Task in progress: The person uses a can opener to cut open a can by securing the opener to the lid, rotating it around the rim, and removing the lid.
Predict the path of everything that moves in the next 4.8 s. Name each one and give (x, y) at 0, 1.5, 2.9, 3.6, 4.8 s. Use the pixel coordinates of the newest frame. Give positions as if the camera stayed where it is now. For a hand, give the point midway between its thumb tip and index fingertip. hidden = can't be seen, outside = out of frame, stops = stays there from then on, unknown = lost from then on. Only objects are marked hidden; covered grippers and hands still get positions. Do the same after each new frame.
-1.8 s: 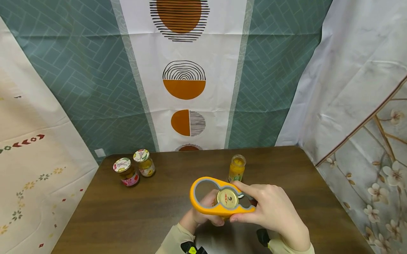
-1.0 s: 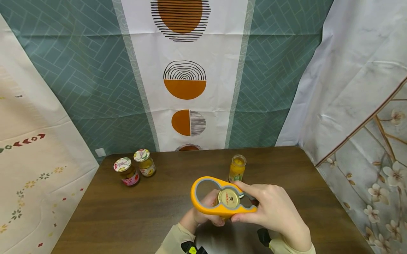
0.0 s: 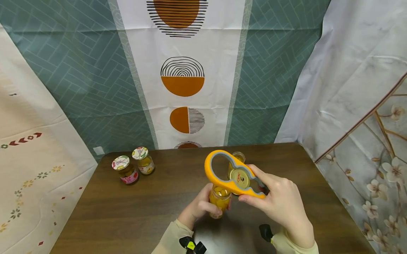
orange and grey jar opener: (233, 175) (246, 166) (248, 166) (249, 166) (245, 167)
slim glass jar with green label: (219, 200) (212, 167) (214, 163) (215, 164) (216, 168)
gold lid with white underside: (240, 179) (252, 170) (253, 170) (254, 170) (250, 170)
left hand: (224, 205) (212, 169) (214, 166) (212, 169) (192, 155)
right hand: (241, 185) (252, 177) (253, 178) (254, 178) (251, 178)

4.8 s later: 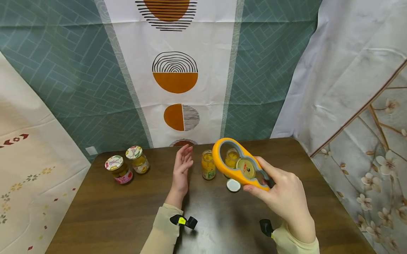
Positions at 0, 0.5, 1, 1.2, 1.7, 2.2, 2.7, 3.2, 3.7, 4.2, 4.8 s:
orange and grey jar opener: (240, 165) (238, 166) (237, 168) (237, 168) (232, 173) (227, 177) (227, 179) stops
gold lid with white underside: (245, 168) (243, 170) (243, 171) (243, 172) (238, 177) (234, 180) (234, 182) stops
left hand: (187, 153) (182, 150) (198, 157) (203, 160) (217, 168) (224, 173) (225, 175) (230, 175) stops
right hand: (246, 176) (244, 178) (244, 178) (243, 179) (239, 183) (236, 186) stops

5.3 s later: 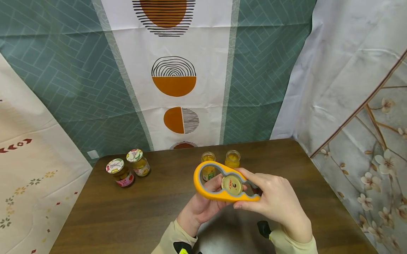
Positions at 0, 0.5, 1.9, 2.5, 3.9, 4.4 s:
orange and grey jar opener: (225, 183) (227, 176) (239, 163) (240, 163) (234, 169) (232, 170)
gold lid with white underside: (231, 186) (231, 181) (204, 175) (208, 180) (214, 192) (215, 192)
left hand: (229, 176) (227, 175) (205, 171) (211, 179) (215, 193) (216, 193)
right hand: (234, 190) (237, 184) (247, 170) (247, 171) (241, 177) (239, 178)

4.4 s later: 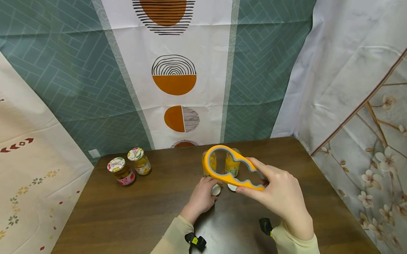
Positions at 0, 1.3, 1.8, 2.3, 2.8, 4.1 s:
orange and grey jar opener: (233, 169) (232, 168) (238, 163) (237, 163) (239, 161) (231, 168)
left hand: (217, 192) (216, 187) (162, 156) (137, 160) (138, 159) (145, 161)

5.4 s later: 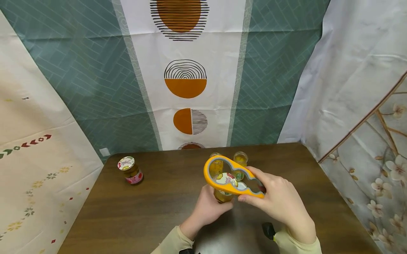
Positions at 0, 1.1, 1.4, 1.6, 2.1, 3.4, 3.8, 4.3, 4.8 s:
orange and grey jar opener: (233, 177) (223, 183) (222, 182) (221, 180) (218, 178) (219, 195) (216, 202) (232, 178) (240, 170)
short glass jar with yellow contents: (223, 195) (223, 198) (224, 198) (222, 195) (221, 195) (223, 211) (222, 218) (204, 188) (186, 167)
white fruit-patterned lid: (226, 181) (230, 185) (229, 183) (226, 181) (224, 179) (226, 194) (223, 201) (238, 180) (245, 173)
left hand: (230, 192) (231, 193) (230, 191) (230, 189) (228, 190) (231, 207) (226, 214) (212, 194) (193, 169)
right hand: (240, 184) (238, 180) (238, 178) (234, 176) (229, 178) (229, 198) (226, 204) (241, 186) (249, 178)

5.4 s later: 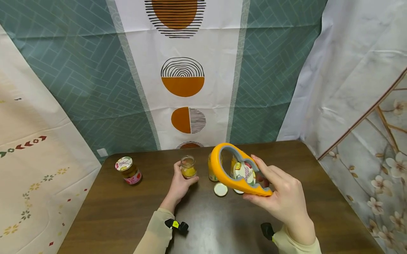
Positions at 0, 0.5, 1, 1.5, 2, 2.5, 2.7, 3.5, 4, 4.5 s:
orange and grey jar opener: (238, 171) (238, 171) (240, 170) (237, 170) (239, 170) (234, 172) (239, 171) (233, 175) (224, 181) (220, 184)
white fruit-patterned lid: (243, 174) (243, 174) (245, 173) (243, 172) (244, 174) (239, 175) (243, 174) (238, 177) (230, 182) (227, 185)
left hand: (189, 170) (192, 170) (189, 170) (190, 171) (190, 171) (190, 172) (190, 172) (177, 159) (217, 177) (223, 180)

